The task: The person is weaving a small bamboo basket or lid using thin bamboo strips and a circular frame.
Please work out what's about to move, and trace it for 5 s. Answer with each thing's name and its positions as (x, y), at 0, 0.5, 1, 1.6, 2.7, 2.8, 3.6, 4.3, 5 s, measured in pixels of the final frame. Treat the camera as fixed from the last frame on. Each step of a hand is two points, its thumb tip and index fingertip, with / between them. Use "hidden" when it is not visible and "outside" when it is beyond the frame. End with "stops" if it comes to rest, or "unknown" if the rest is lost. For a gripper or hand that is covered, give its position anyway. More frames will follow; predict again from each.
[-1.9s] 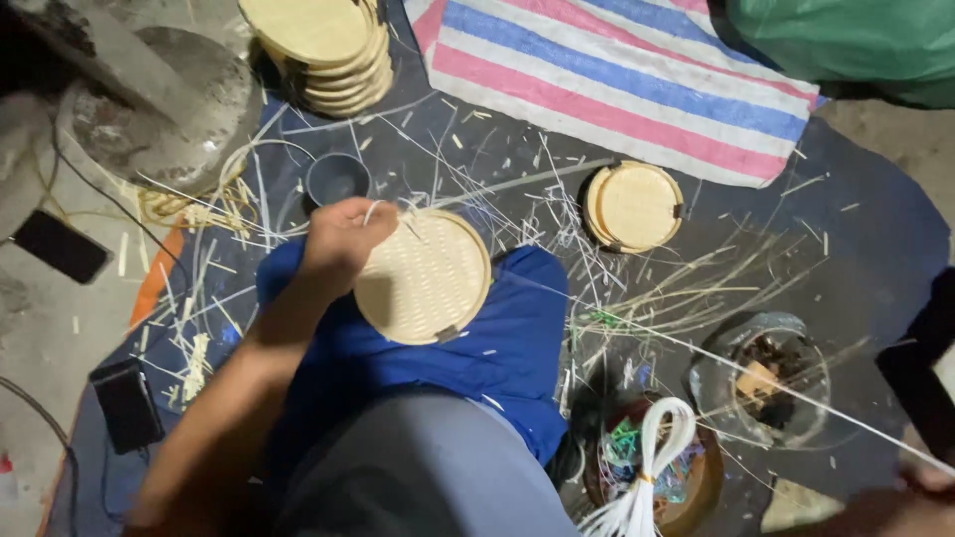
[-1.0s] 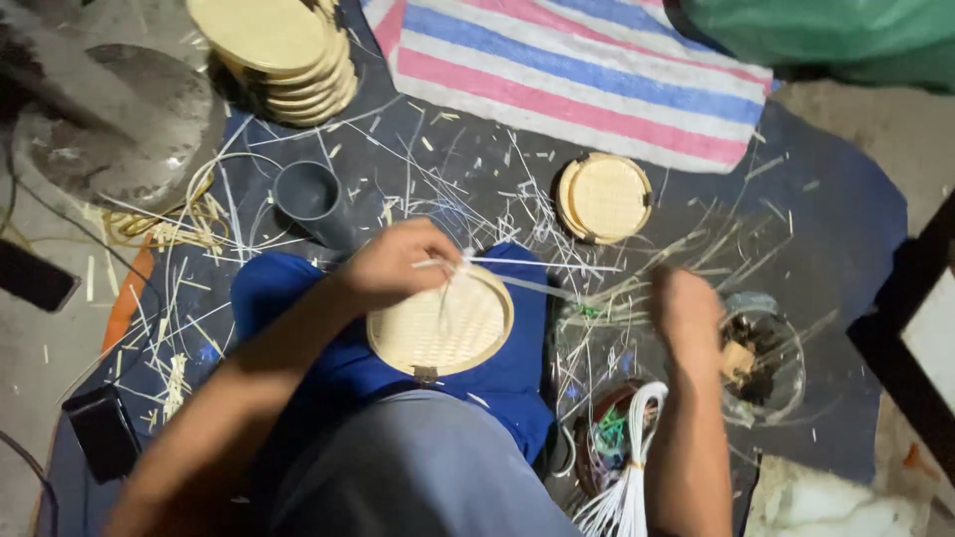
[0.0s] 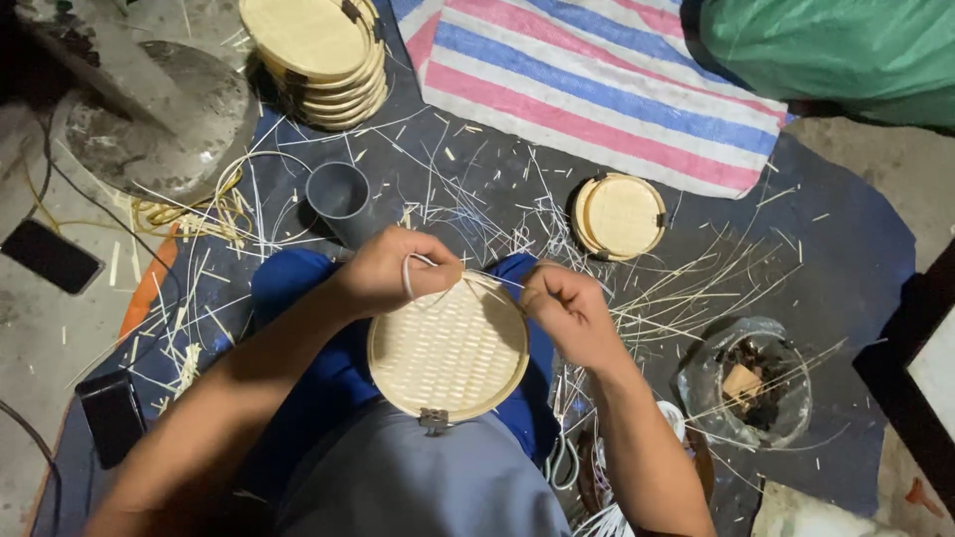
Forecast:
round woven bamboo tray: (448, 346) (450, 350) (451, 347) (459, 349) (452, 346) (454, 345) (472, 354) (486, 360) (464, 354)
long white binding strip: (485, 277) (500, 279) (497, 270) (491, 260) (453, 312) (483, 329) (528, 208) (528, 298) (493, 283)
left hand: (455, 277)/(457, 273) (472, 285)/(470, 280) (467, 276)/(468, 272) (470, 290)/(473, 282) (462, 275)/(470, 270) (467, 276)/(474, 271) (493, 305)/(487, 278) (497, 317)/(513, 299) (477, 311)/(493, 301)
right hand: (531, 300)/(533, 312) (487, 291)/(487, 291) (498, 300)/(496, 275) (485, 257)/(500, 270) (473, 376)/(479, 375) (504, 388)/(501, 387) (508, 274)/(503, 280) (557, 303)/(555, 306) (503, 291)/(493, 286)

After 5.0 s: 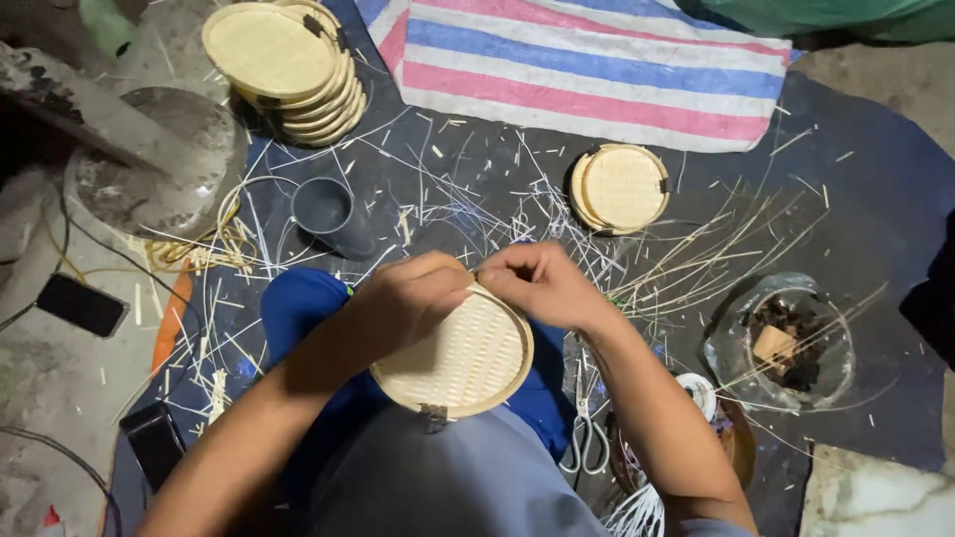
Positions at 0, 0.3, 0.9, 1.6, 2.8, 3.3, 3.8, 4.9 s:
round woven bamboo tray: (452, 348) (453, 344) (469, 342) (475, 350) (468, 350) (464, 353) (460, 354) (454, 361)
long white binding strip: (473, 273) (474, 271) (471, 252) (466, 246) (438, 270) (475, 267) (474, 244) (532, 373)
left hand: (457, 304)/(470, 291) (451, 294)/(457, 284) (434, 284)/(445, 277) (454, 290)/(469, 283) (461, 285)/(468, 282) (463, 281)/(466, 281) (463, 284)/(465, 283) (449, 365)/(451, 343)
right hand: (487, 279)/(477, 275) (492, 271)/(496, 280) (514, 278)/(507, 272) (518, 290)/(512, 286) (495, 288)/(491, 291) (485, 284)/(486, 285) (493, 257)/(492, 260) unknown

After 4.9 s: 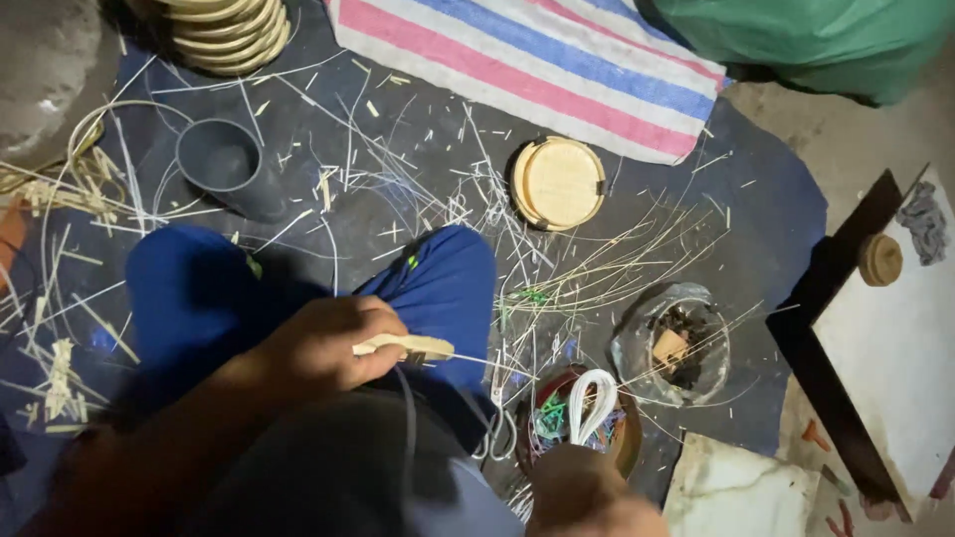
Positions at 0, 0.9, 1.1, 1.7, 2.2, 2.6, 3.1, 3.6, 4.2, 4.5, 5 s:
round woven bamboo tray: (403, 349) (422, 338) (424, 339) (423, 341) (413, 317) (410, 315) (364, 246) (417, 336) (417, 338) (416, 337) (413, 311)
long white binding strip: (485, 365) (404, 410) (439, 404) (447, 370) (408, 327) (431, 341) (500, 353) (497, 329) (463, 339) (479, 342) (416, 318)
left hand: (396, 354)/(400, 330) (416, 335)/(423, 314) (418, 332)/(422, 315) (426, 331)/(428, 316) (403, 290)/(407, 277) (403, 285)/(404, 270) (329, 199)/(332, 189) (428, 314)/(434, 294) (434, 320)/(440, 298) (428, 311)/(432, 300) (411, 274)/(411, 261)

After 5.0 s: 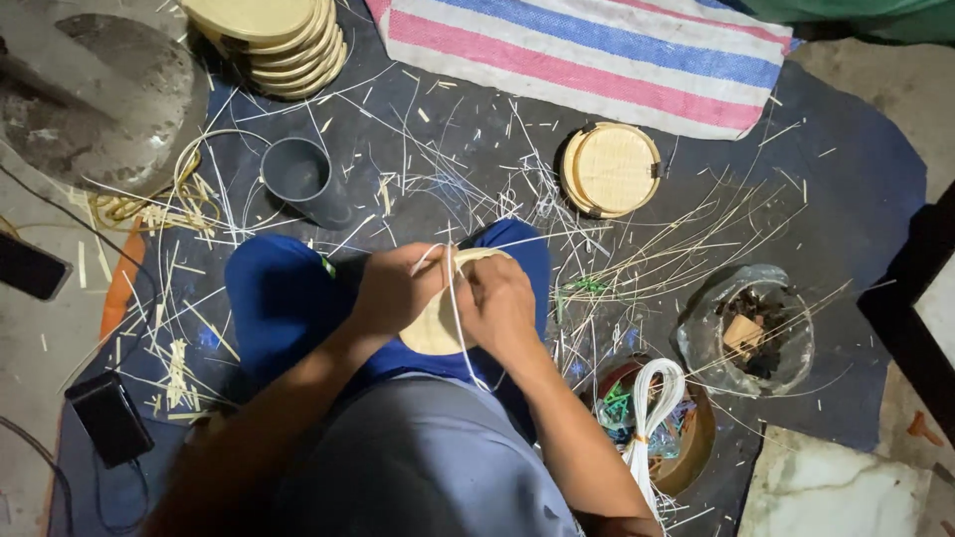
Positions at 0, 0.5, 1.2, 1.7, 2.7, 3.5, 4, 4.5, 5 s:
round woven bamboo tray: (452, 303) (451, 304) (441, 340) (447, 340) (411, 344) (416, 343) stops
long white binding strip: (455, 310) (457, 311) (505, 252) (468, 224) (448, 241) (435, 253) (437, 261) (468, 214) (452, 218)
left hand: (448, 267)/(448, 255) (444, 262)/(444, 255) (461, 303)/(455, 276) (471, 311)/(455, 209) (431, 259)/(434, 243) (435, 278)/(436, 265) (430, 259)/(430, 254) (443, 269)/(439, 266) (431, 283)/(451, 263)
right hand: (464, 285)/(470, 279) (462, 284)/(458, 280) (506, 217)/(506, 208) (497, 230)/(511, 217) (459, 280)/(464, 272) (462, 266)/(457, 263) (466, 299)/(455, 270) (454, 245)/(467, 243) (446, 282)/(454, 258)

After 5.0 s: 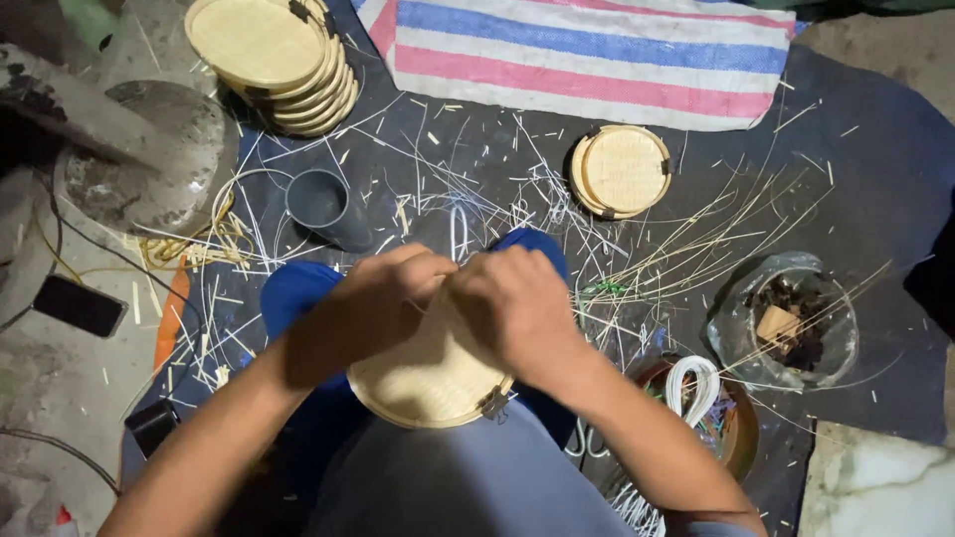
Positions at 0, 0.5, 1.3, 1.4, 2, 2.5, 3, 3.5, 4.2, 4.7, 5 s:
round woven bamboo tray: (431, 352) (435, 350) (452, 359) (454, 359) (450, 361) (452, 359) (445, 351) (441, 338) (439, 343) stops
long white binding strip: (457, 234) (494, 287) (515, 224) (492, 189) (573, 246) (486, 279) (492, 266) (447, 253) (409, 235) (396, 246) (398, 257)
left hand: (441, 298)/(459, 277) (434, 298)/(462, 276) (479, 308)/(462, 255) (480, 307)/(456, 232) (458, 307)/(465, 291) (464, 310)/(474, 297) (443, 305)/(455, 283) (408, 270)/(430, 269) (408, 283)/(432, 273) (410, 277)/(425, 271) (416, 279)/(433, 275)
right hand: (454, 296)/(459, 272) (469, 359)/(472, 364) (482, 270)/(484, 276) (483, 275)/(484, 279) (686, 232)/(680, 236) (502, 282)/(489, 258) (548, 265)/(540, 257) (493, 266)/(488, 242) (493, 277)/(496, 269) (484, 282)/(473, 277) (480, 283)/(469, 278)

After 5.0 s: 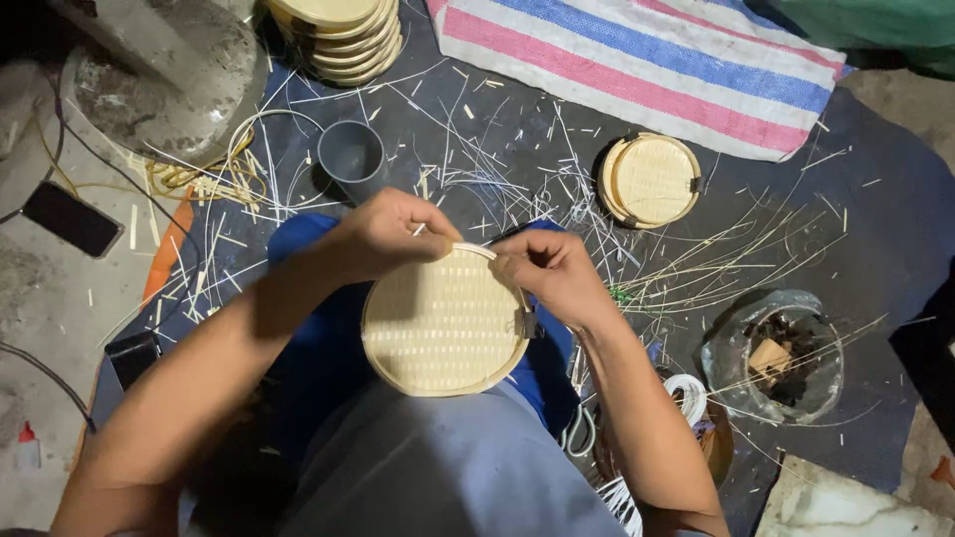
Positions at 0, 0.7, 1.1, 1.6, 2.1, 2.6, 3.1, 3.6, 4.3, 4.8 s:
round woven bamboo tray: (446, 319) (447, 321) (446, 318) (439, 322) (436, 323) (437, 323) (463, 266) (466, 275) (468, 308) (468, 310)
long white binding strip: (425, 224) (423, 232) (453, 232) (431, 234) (432, 225) (471, 235) (531, 182) (584, 262) (485, 205) (469, 221)
left hand: (441, 250)/(456, 248) (448, 253)/(456, 243) (418, 267)/(442, 248) (446, 250)/(447, 243) (449, 253)/(455, 250) (452, 249)/(455, 247) (438, 184)/(440, 185) (452, 210)/(453, 209) (466, 258)/(454, 223) (464, 260)/(464, 261)
right hand: (502, 264)/(490, 257) (493, 259)/(492, 264) (488, 261)/(493, 251) (482, 278)/(482, 265) (490, 258)/(485, 261) (484, 242)/(484, 241) (619, 195)/(624, 187) (687, 314)/(685, 318) (522, 187)/(518, 201) (495, 206)/(494, 217)

